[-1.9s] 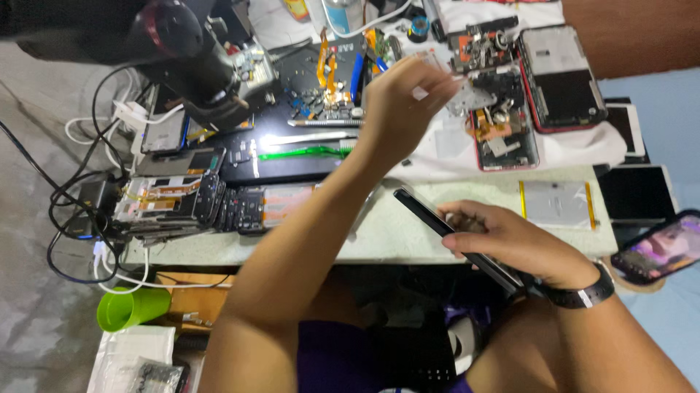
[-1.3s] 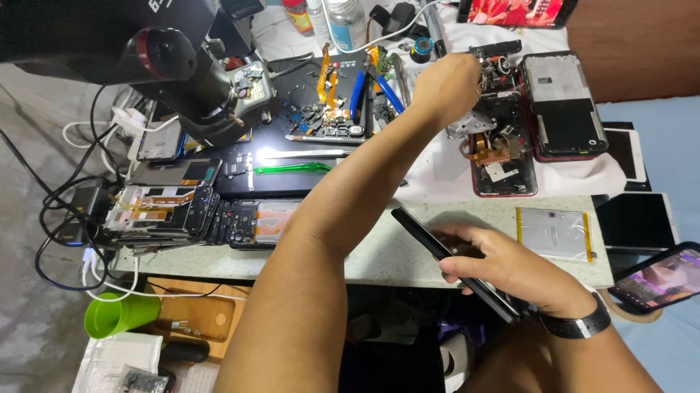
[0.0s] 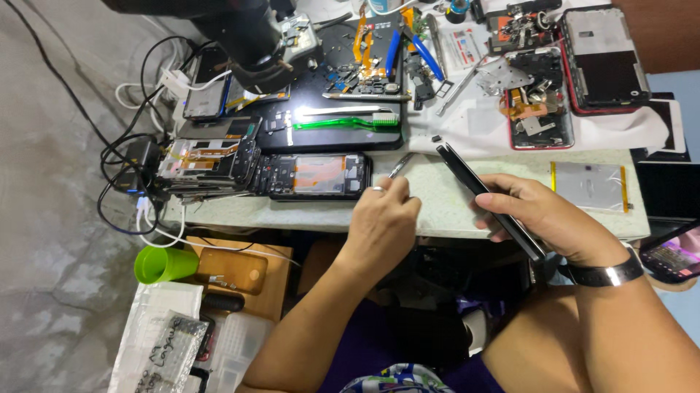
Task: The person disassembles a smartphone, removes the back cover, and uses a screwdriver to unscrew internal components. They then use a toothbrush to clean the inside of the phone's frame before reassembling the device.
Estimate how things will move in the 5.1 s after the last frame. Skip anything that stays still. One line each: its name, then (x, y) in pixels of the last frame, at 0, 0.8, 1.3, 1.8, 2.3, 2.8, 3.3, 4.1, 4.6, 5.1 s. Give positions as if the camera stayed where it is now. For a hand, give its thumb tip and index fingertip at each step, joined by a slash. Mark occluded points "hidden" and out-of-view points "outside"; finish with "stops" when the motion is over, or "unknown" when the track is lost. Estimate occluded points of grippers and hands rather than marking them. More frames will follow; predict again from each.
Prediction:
black smartphone body: (490, 201) (483, 205) (481, 205) (481, 206) (477, 206) (479, 201) (474, 184) (467, 195) (483, 202) (479, 205)
phone display panel: (497, 198) (490, 200) (488, 201) (488, 202) (485, 200) (488, 194) (504, 178) (492, 180) (498, 196) (493, 197)
left hand: (407, 209)/(414, 204) (434, 173)/(430, 164) (442, 171)/(438, 161) (440, 172)/(437, 163) (440, 177)/(441, 167) (441, 178)/(447, 164) (450, 166)/(445, 160) (450, 171)/(446, 163) (451, 173)/(447, 161) (444, 158)/(436, 151)
right hand: (480, 197)/(465, 190) (476, 204)/(474, 182) (474, 204)/(473, 182) (471, 206)/(471, 184) (468, 207)/(469, 185) (470, 208)/(481, 170) (479, 194)/(520, 149) (467, 200)/(508, 155) (485, 189)/(475, 181) (474, 186)/(469, 178)

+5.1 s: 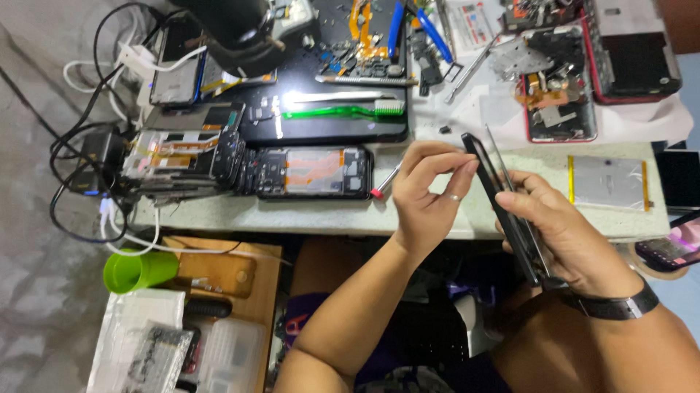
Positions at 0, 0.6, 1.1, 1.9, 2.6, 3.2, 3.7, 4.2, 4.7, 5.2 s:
black smartphone body: (501, 209) (522, 208) (522, 215) (525, 215) (516, 213) (514, 209) (519, 208) (509, 206) (506, 199) (496, 201)
phone display panel: (517, 201) (536, 202) (535, 208) (538, 206) (530, 204) (528, 204) (536, 201) (527, 199) (530, 183) (522, 187)
left hand: (475, 162)/(467, 155) (459, 157)/(455, 150) (467, 152)/(460, 144) (471, 155)/(460, 148) (471, 161)/(463, 155) (469, 159)/(460, 151) (472, 158)/(465, 150) (472, 160)/(464, 155) (478, 155)/(473, 147) (472, 161)/(472, 155)
right hand: (499, 190)/(486, 176) (524, 191)/(507, 205) (522, 201)/(506, 205) (523, 200)/(510, 209) (518, 205)/(519, 184) (513, 199)/(517, 175) (523, 197)/(520, 179) (509, 199)/(526, 171) (502, 201)/(545, 161) (491, 207)/(544, 169)

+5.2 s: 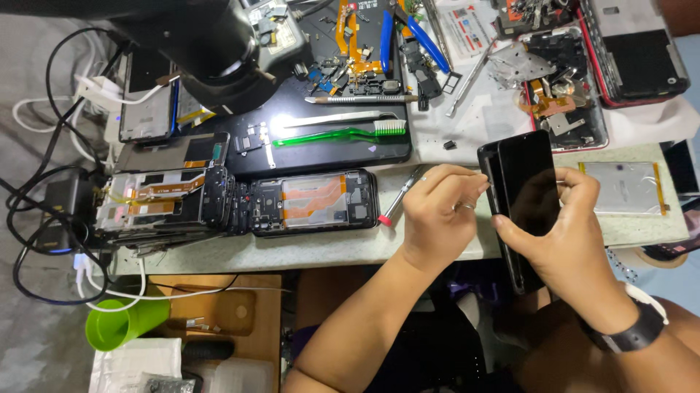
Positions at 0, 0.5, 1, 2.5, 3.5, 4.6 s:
black smartphone body: (503, 216) (503, 209) (507, 200) (543, 201) (537, 190) (533, 184)
phone display panel: (530, 201) (534, 189) (536, 183) (558, 194) (557, 184) (554, 180)
left hand: (480, 181)/(481, 176) (472, 180)/(475, 171) (484, 175)/(483, 163) (471, 143)/(468, 145) (498, 131)/(507, 112) (509, 141)/(500, 97)
right hand: (500, 224)/(552, 179) (500, 217)/(565, 155) (501, 206)/(560, 157) (549, 193)/(544, 162) (539, 178)/(545, 149) (537, 179)/(549, 149)

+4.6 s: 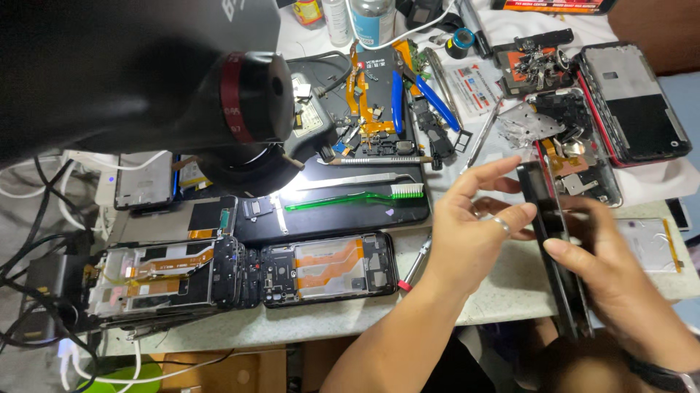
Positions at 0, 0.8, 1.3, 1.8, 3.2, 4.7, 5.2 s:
black smartphone body: (551, 249) (508, 238) (512, 235) (513, 236) (522, 227) (538, 225) (482, 277)
phone display panel: (568, 240) (520, 229) (523, 226) (526, 227) (544, 208) (585, 230) (592, 298)
left hand: (530, 210)/(518, 163) (464, 182)/(455, 154) (470, 182)/(460, 152) (474, 181)/(460, 152) (491, 193)/(484, 155) (489, 210)/(492, 165) (423, 282)/(412, 237)
right hand: (553, 241)/(559, 206) (510, 220)/(486, 218) (512, 215)/(486, 219) (515, 220)/(495, 213) (516, 235)/(559, 177) (528, 269)/(625, 208) (555, 332)/(584, 249)

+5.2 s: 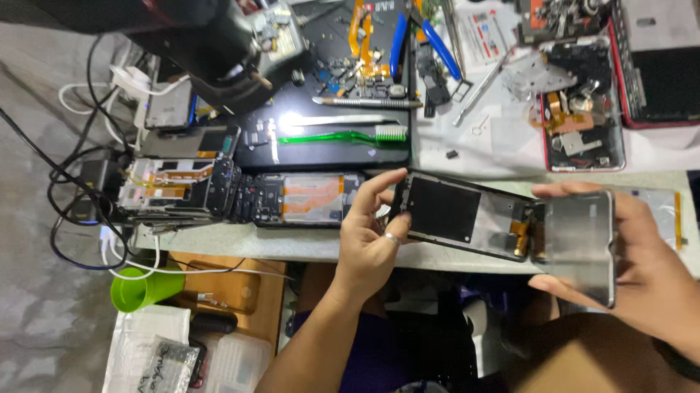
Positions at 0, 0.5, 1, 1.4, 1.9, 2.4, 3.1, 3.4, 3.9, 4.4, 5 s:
black smartphone body: (465, 216) (476, 227) (483, 218) (480, 220) (483, 220) (510, 208) (504, 208) (508, 211) (503, 210) stops
phone display panel: (576, 242) (612, 213) (612, 207) (610, 203) (619, 217) (642, 211) (636, 206) (630, 209) (618, 209) stops
left hand: (409, 218)/(402, 173) (442, 269)/(411, 187) (437, 260)/(410, 184) (432, 259)/(412, 187) (432, 262)/(411, 193) (452, 255)/(428, 184) (450, 256)/(423, 186) (450, 255)/(426, 184) (446, 248)/(430, 189) (448, 246)/(429, 233) (447, 248)/(423, 247)
right hand: (536, 278)/(572, 189) (566, 255)/(559, 185) (575, 245)/(599, 156) (591, 238)/(611, 153) (564, 235)/(589, 174) (632, 231)/(623, 160) (619, 222)/(657, 156) (614, 220)/(606, 163) (613, 222)/(608, 171) (618, 220)/(608, 174) (604, 216)/(628, 155)

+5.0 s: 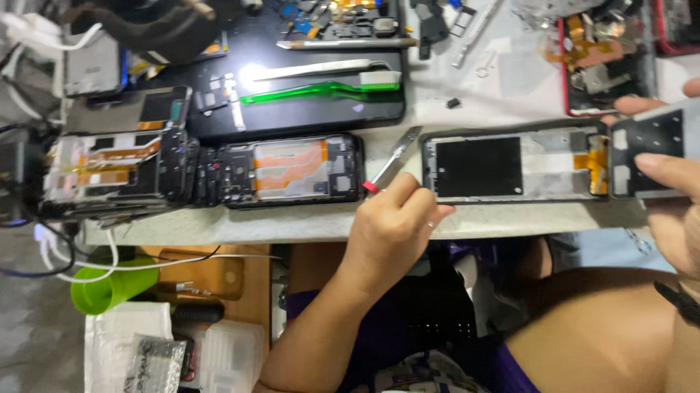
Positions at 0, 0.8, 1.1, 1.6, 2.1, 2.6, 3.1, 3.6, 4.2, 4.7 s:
black smartphone body: (514, 164) (516, 154) (514, 165) (487, 165) stops
phone display panel: (660, 150) (687, 145) (649, 149) (678, 115) (699, 110) outside (676, 106) (656, 127) (634, 130) (648, 130)
green toothbrush: (320, 88) (320, 88) (320, 88) (335, 65) (448, 185) (497, 197) (494, 197) (376, 222) (365, 173) (370, 169)
left hand: (451, 212)/(423, 214) (448, 202)/(431, 207) (444, 205)/(434, 206) (282, 75)/(296, 53) (403, 200)/(427, 179) (452, 223)/(470, 199) (447, 221)/(461, 205) (346, 232)/(346, 232) (339, 201)/(342, 194) (341, 190)/(338, 190)
right hand: (640, 159)/(679, 78) (662, 171)/outside (632, 159)/(619, 104) (594, 144)/(632, 76) (593, 152)/(619, 85) (597, 147)/(613, 96) (590, 154)/(579, 120) (594, 153)/(599, 111) (585, 152)/(596, 103) (593, 153)/(597, 109)

